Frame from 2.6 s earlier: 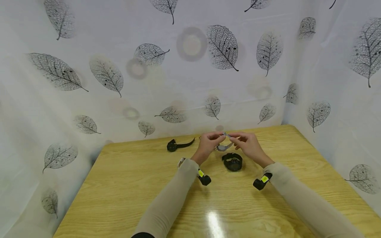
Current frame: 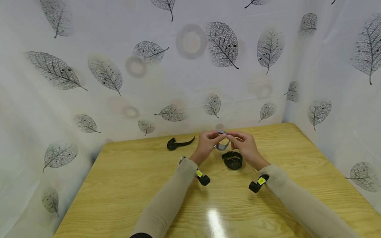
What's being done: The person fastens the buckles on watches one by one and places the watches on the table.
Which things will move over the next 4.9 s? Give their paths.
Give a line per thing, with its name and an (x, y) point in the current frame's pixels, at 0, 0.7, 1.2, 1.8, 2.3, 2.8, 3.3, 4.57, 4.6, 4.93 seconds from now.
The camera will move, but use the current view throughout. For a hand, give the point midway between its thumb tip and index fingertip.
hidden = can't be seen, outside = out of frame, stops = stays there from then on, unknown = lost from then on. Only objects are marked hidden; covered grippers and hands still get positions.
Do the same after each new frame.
right hand: (227, 135) (228, 136) (227, 137) (222, 130) (221, 132) (229, 129) (232, 128) stops

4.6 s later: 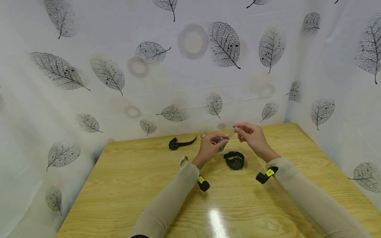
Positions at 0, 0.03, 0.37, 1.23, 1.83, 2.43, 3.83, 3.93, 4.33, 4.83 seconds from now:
watch with blue-gray strap: (225, 140) (225, 140) (225, 140) (224, 140) (221, 141) (221, 143) stops
right hand: (234, 128) (234, 128) (235, 128) (230, 131) (231, 133) (228, 136) (226, 138) stops

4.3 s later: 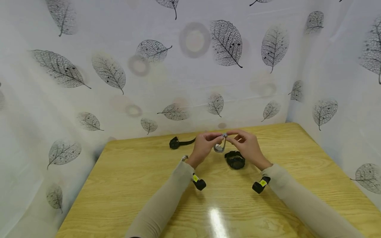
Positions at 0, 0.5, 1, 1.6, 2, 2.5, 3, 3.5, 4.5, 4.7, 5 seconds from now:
watch with blue-gray strap: (220, 145) (221, 145) (222, 146) (223, 145) (224, 146) (224, 145) (230, 141) (228, 140) (235, 137) (236, 138) (238, 140)
left hand: (224, 136) (224, 136) (225, 137) (224, 135) (225, 136) (224, 135) (225, 139) (225, 138) (232, 134) (233, 135) (236, 137)
right hand: (226, 136) (226, 137) (226, 138) (227, 137) (227, 138) (227, 136) (230, 131) (230, 131) (238, 134) (239, 135) (240, 136)

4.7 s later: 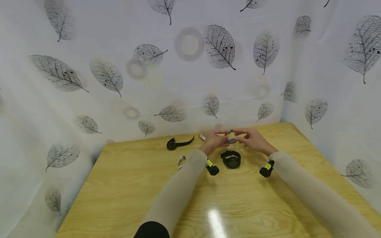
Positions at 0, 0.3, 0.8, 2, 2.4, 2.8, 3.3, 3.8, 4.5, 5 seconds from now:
round watch with white strap: (202, 138) (202, 138) (202, 138) (202, 138) (202, 138) (202, 138) (202, 138) (202, 138) (218, 145) (212, 148)
left hand: (228, 135) (231, 137) (234, 139) (235, 138) (231, 133) (214, 129) (205, 133) (206, 137) stops
right hand: (234, 135) (236, 136) (238, 138) (240, 138) (240, 134) (236, 131) (229, 131) (224, 131) (225, 134) (221, 134)

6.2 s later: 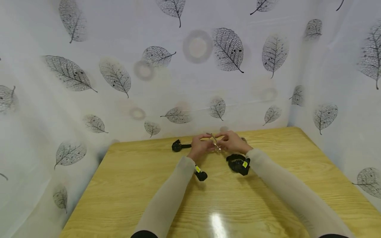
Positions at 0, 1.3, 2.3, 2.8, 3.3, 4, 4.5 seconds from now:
round watch with white strap: (217, 147) (215, 146) (212, 152) (212, 155) (212, 155) (215, 153) (216, 154)
left hand: (213, 139) (208, 137) (202, 138) (202, 140) (202, 140) (205, 140) (207, 141)
right hand: (216, 140) (223, 129) (220, 136) (217, 141) (215, 142) stops

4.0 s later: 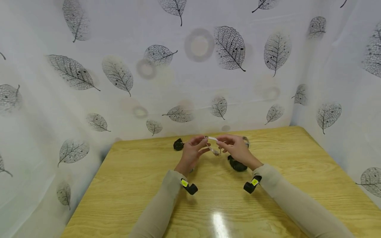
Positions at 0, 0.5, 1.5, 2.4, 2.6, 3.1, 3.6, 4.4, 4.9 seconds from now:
left hand: (207, 138) (208, 140) (210, 142) (210, 143) (210, 144) (211, 143) (211, 144) stops
right hand: (217, 141) (214, 142) (214, 143) (212, 145) (212, 145) (212, 138) (203, 141) (212, 134) (215, 135)

